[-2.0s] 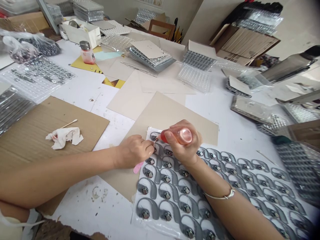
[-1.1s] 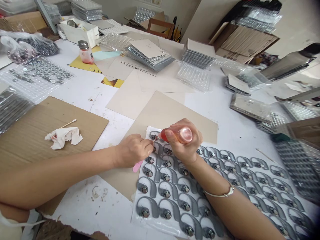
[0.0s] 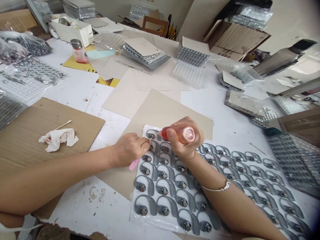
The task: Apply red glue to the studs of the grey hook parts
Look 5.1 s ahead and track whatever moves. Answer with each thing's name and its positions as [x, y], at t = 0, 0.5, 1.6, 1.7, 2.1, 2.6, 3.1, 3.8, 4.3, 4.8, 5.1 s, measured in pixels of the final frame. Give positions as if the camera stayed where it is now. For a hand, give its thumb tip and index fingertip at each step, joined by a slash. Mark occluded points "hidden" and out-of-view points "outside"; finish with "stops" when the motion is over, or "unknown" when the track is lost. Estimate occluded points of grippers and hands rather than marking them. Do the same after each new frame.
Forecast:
red glue squeeze bottle: [176, 134] [173, 134] [173, 136] [173, 136] [172, 138] [170, 139] [173, 139] [169, 138] [182, 132] [260, 115] [218, 125]
pink pick tool: [139, 157] [138, 157] [138, 156] [138, 156] [137, 150] [135, 145] [134, 141] [134, 137] [134, 137] [135, 143] [159, 157]
left hand: [145, 145]/[144, 148] [144, 145]/[145, 148] [145, 144]/[143, 148] [145, 145]/[143, 148] [146, 143]/[147, 144] [147, 142]/[147, 143] [146, 141]/[146, 141] [147, 139]/[147, 140] [146, 140]/[146, 139] [147, 142]/[148, 142] [168, 150]/[166, 150]
right hand: [167, 129]/[172, 130] [164, 129]/[170, 129] [164, 131]/[170, 132] [164, 131]/[170, 133] [163, 133]/[169, 134] [161, 134]/[167, 134] [164, 135]/[169, 135] [160, 134]/[164, 134] [177, 124]/[178, 128] [275, 96]/[262, 113] [221, 114]/[214, 123]

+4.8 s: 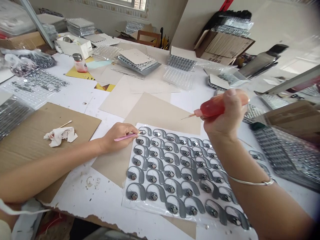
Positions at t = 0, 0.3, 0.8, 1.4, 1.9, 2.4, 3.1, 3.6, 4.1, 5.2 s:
red glue squeeze bottle: [220, 105] [190, 116] [177, 126] [174, 127] [175, 127] [174, 128] [175, 128] [176, 128] stops
pink pick tool: [126, 137] [148, 149] [149, 154] [149, 154] [149, 154] [149, 154] [149, 154] [149, 153] [148, 153] [147, 151]
left hand: [137, 136]/[138, 136] [155, 141]/[154, 142] [157, 143]/[155, 145] [157, 142]/[154, 144] [156, 142]/[154, 144] [156, 142]/[154, 145] [157, 143]/[153, 144] [158, 143]/[154, 144] [156, 142]/[153, 144] [154, 141]/[152, 144]
right hand: [225, 90]/[222, 104] [190, 106]/[189, 115] [169, 121]/[173, 124] [166, 124]/[172, 124] [167, 124]/[172, 124] [166, 124]/[172, 125] [167, 124]/[172, 125] [167, 125]/[173, 126] [169, 125]/[174, 126] [169, 125]/[175, 126]

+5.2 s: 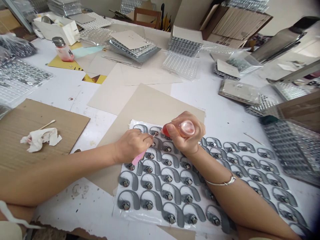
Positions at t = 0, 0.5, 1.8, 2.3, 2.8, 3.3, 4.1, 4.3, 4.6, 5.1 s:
red glue squeeze bottle: [177, 129] [175, 132] [174, 133] [174, 134] [172, 133] [194, 114] [175, 140] [169, 142] stops
pink pick tool: [142, 153] [141, 151] [137, 133] [137, 132] [137, 133] [138, 132] [135, 166] [134, 167] stops
left hand: [149, 142]/[147, 145] [150, 141]/[148, 143] [151, 136]/[150, 137] [151, 136]/[151, 136] [151, 136]/[150, 137] [149, 136]/[150, 136] [146, 154]/[145, 156] [147, 154]/[143, 157] stops
right hand: [167, 124]/[173, 126] [165, 127]/[172, 128] [164, 129]/[170, 130] [164, 130]/[169, 130] [163, 130]/[168, 129] [201, 97]/[195, 111] [164, 135]/[170, 135] [158, 137]/[165, 137] stops

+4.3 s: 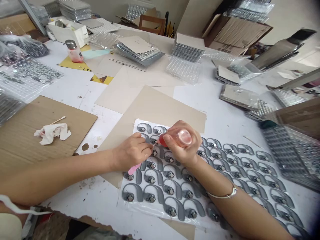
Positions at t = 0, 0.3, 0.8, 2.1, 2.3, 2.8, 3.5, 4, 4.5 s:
red glue squeeze bottle: [174, 139] [173, 139] [173, 140] [175, 140] [174, 140] [207, 109] [193, 122] stops
pink pick tool: [139, 163] [139, 163] [139, 163] [139, 163] [139, 163] [138, 167] stops
right hand: [164, 134]/[170, 134] [163, 135]/[169, 134] [163, 135]/[170, 136] [165, 136]/[171, 136] [163, 136]/[170, 137] [224, 95]/[207, 106] [197, 114]/[206, 110] [161, 138]/[166, 139] [161, 139]/[165, 141]

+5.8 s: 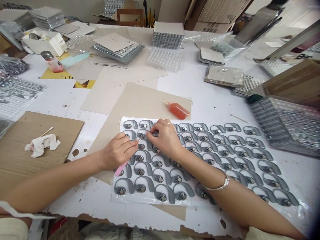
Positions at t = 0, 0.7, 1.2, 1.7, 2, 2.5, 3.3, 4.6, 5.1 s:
pink pick tool: [125, 161] [124, 160] [125, 156] [125, 156] [125, 155] [120, 147] [131, 135] hidden hidden
left hand: [136, 146]/[138, 148] [136, 146]/[138, 146] [135, 145]/[138, 146] [135, 144]/[137, 145] [135, 144]/[137, 145] [135, 142]/[136, 140] [136, 141]/[136, 132] unknown
right hand: [148, 131]/[152, 135] [147, 131]/[150, 133] [144, 135]/[144, 135] [145, 135]/[144, 136] [145, 135]/[145, 135] [145, 134]/[143, 130] [149, 125]/[148, 125] unknown

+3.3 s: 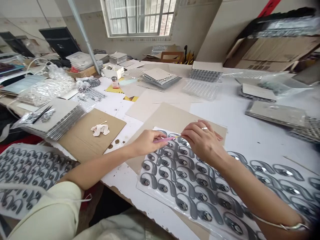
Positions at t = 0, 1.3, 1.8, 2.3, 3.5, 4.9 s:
pink pick tool: [165, 139] hidden hidden hidden [177, 174] [177, 174]
black tweezers: [42, 115] hidden hidden hidden [195, 145] [192, 141]

